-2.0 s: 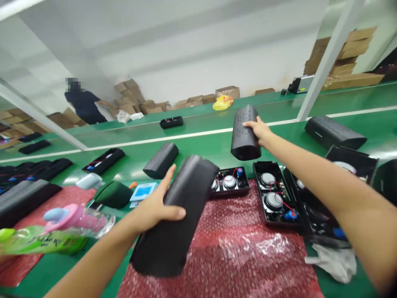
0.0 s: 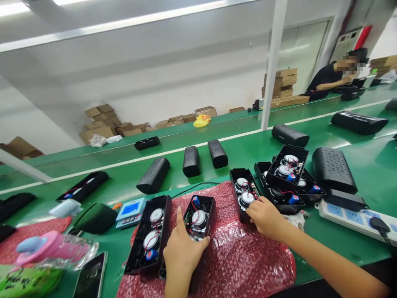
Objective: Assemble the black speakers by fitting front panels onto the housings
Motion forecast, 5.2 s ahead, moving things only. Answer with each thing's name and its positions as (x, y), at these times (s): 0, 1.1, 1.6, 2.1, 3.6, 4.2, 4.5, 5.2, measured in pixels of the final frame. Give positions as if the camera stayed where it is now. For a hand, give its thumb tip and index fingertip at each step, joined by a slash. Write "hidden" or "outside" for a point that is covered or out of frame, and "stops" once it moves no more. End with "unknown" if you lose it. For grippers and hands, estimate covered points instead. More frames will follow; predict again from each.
open black speaker housing: (194, 232) (194, 245) (200, 250) (211, 249) (199, 217) (199, 214) (198, 213) (204, 223)
open black speaker housing: (246, 194) (238, 238) (252, 239) (259, 241) (250, 246) (242, 246) (242, 246) (254, 248)
left hand: (204, 232)/(178, 209) (191, 224)/(190, 225) (180, 241)/(187, 229) (196, 244)/(195, 247) (199, 208)/(196, 221) (206, 204)/(203, 209) (207, 199)/(203, 209) (213, 242)/(208, 209)
right hand: (253, 218)/(252, 221) (255, 266)/(252, 242) (256, 259)/(265, 254) (268, 259)/(278, 259) (252, 250)/(264, 255) (238, 244)/(250, 252) (240, 245)/(252, 253) (264, 249)/(265, 244)

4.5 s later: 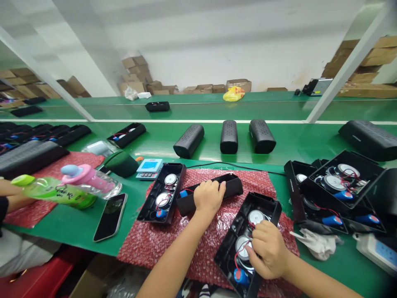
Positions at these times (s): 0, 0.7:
open black speaker housing: (209, 193) (213, 204)
open black speaker housing: (248, 243) (259, 247)
left hand: (222, 183)/(215, 190) (218, 225)/(220, 192)
right hand: (249, 245)/(261, 258) (273, 257)/(278, 254)

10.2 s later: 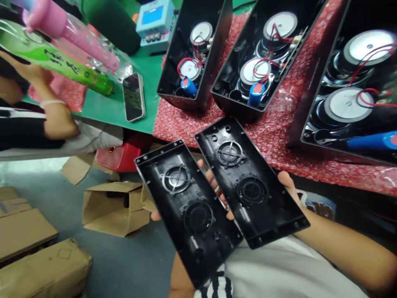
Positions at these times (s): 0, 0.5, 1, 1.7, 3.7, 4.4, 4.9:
black speaker front panel: hidden hidden hidden (197, 12) (203, 4) stops
black speaker front panel: (250, 180) (252, 196) (253, 211) (260, 203) (279, 197) hidden (295, 6)

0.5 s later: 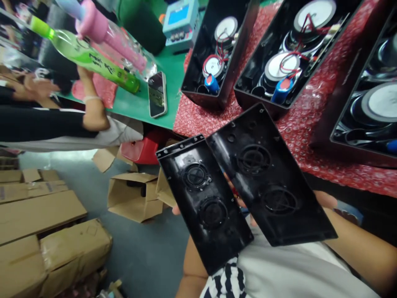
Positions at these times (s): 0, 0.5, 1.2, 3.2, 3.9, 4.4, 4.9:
black speaker front panel: hidden hidden (227, 16) (232, 8) stops
black speaker front panel: (270, 195) (271, 209) (277, 202) (303, 195) hidden outside (313, 26)

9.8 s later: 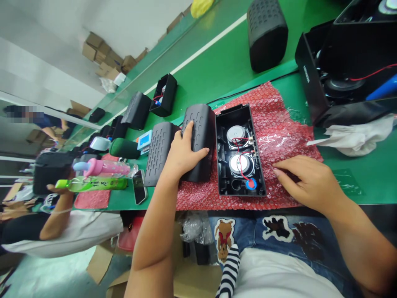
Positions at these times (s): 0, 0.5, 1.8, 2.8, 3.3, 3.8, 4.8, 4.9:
open black speaker housing: (239, 151) (239, 151) (239, 151) (278, 96) (277, 92) stops
black speaker front panel: (159, 152) (159, 152) (159, 152) (159, 152) (159, 152) (159, 152) (166, 157) (166, 157)
black speaker front panel: (197, 142) (196, 142) (195, 145) (185, 153) stops
open black speaker housing: (163, 94) (163, 94) (163, 94) (163, 94) (163, 94) (170, 90) (219, 115) (229, 121)
left hand: (206, 150)/(192, 121) (207, 150)/(193, 121) (205, 129)/(196, 108) (204, 139)/(191, 109) (205, 145)/(191, 114) (205, 146)/(191, 114) (160, 147)/(151, 135) (167, 153)/(150, 139)
right hand: (277, 171)/(274, 171) (276, 172)/(273, 171) (275, 164)/(270, 164) (274, 81)/(283, 73) (163, 80)/(175, 88) (168, 82)/(174, 85) unknown

